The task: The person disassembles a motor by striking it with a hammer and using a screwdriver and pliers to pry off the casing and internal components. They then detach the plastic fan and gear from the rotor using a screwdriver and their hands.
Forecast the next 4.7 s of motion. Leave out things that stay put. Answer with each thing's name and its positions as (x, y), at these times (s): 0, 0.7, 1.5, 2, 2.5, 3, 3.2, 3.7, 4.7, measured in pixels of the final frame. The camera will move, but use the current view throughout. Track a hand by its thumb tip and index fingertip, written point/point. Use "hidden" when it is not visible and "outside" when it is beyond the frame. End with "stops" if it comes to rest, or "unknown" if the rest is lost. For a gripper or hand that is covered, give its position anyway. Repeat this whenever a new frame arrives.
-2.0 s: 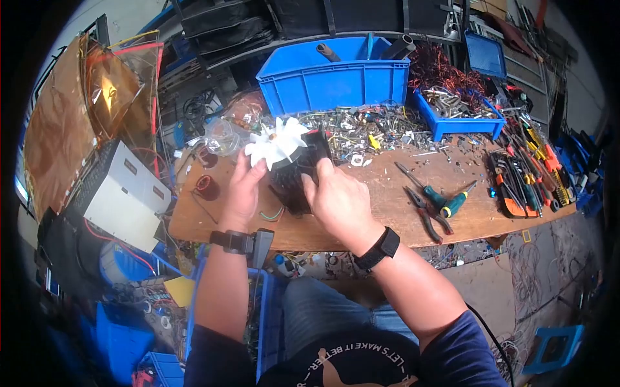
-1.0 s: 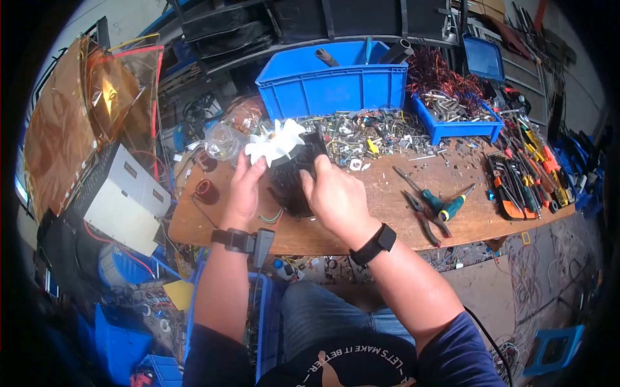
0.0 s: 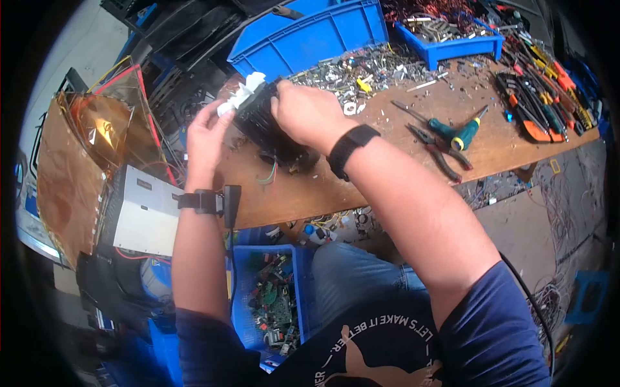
black motor with white fan and gear: (265, 124) (267, 121) (252, 119) (249, 119) (255, 124) (267, 117) (272, 112) (284, 118) (328, 117)
left hand: (232, 113)/(225, 101) (227, 106)/(224, 100) (212, 134)/(215, 118) (224, 128)/(215, 111) (225, 136)/(219, 116) (237, 128)/(228, 107) (242, 126)/(230, 102) (264, 119)/(244, 92) (293, 171)/(315, 181)
right hand: (276, 99)/(287, 101) (276, 100)/(287, 100) (252, 131)/(267, 127) (248, 136)/(264, 131) (245, 153)/(262, 148) (252, 151)/(270, 147) (253, 148)/(272, 141) (270, 151)/(294, 145) (342, 107)/(353, 124)

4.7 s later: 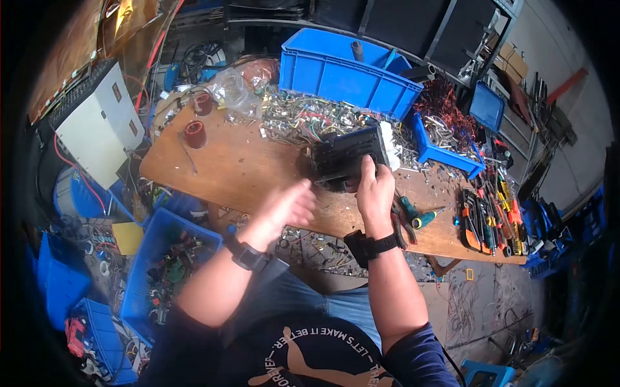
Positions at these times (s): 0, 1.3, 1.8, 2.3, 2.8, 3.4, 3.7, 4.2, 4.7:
black motor with white fan and gear: (350, 157) (362, 168) (350, 180) (349, 180) (346, 183) (339, 139) (341, 151) stops
left hand: (306, 181)/(311, 197) (347, 143)/(349, 157) (346, 154)/(340, 163) (343, 152)/(335, 162) (337, 151)/(336, 156) (339, 168)/(326, 157) (341, 186)/(329, 176) (339, 183)/(326, 178) (340, 187)/(326, 183)
right hand: (368, 158)/(362, 172) (370, 175)/(352, 178) (357, 209)/(351, 211) (353, 145)/(364, 160) (344, 156)/(353, 173) (344, 167)/(359, 126) (344, 189)/(363, 137) (381, 168)/(379, 145) (345, 139)/(370, 119)

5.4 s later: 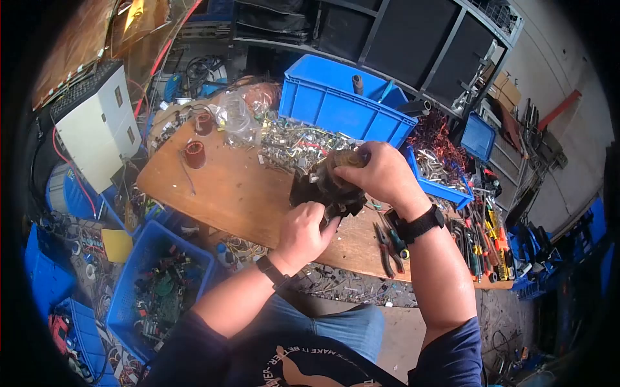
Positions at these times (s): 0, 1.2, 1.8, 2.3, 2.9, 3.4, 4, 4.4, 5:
black motor with white fan and gear: (334, 186) (340, 183) (341, 181) (348, 194) (346, 194) (337, 194) (350, 202) (344, 194) (345, 194)
green and yellow screwdriver: (417, 247) (417, 247) (417, 247) (417, 247) (417, 247) (417, 247) (417, 247) (418, 247) (437, 240)
left hand: (336, 220)/(321, 217) (335, 209)/(314, 160) (341, 205)/(311, 159) (351, 193)/(331, 141) (353, 190)/(332, 142) (347, 184)/(328, 145) (362, 191)/(341, 147) (358, 194)/(322, 143) (351, 189)/(328, 145)
right hand: (342, 172)/(363, 162) (364, 170)/(385, 148) (414, 293)/(418, 282) (405, 325)/(408, 317) (386, 347)/(388, 348) (367, 357)/(366, 359) (417, 267)/(424, 251) (409, 248)/(416, 247) (434, 256)/(433, 252)

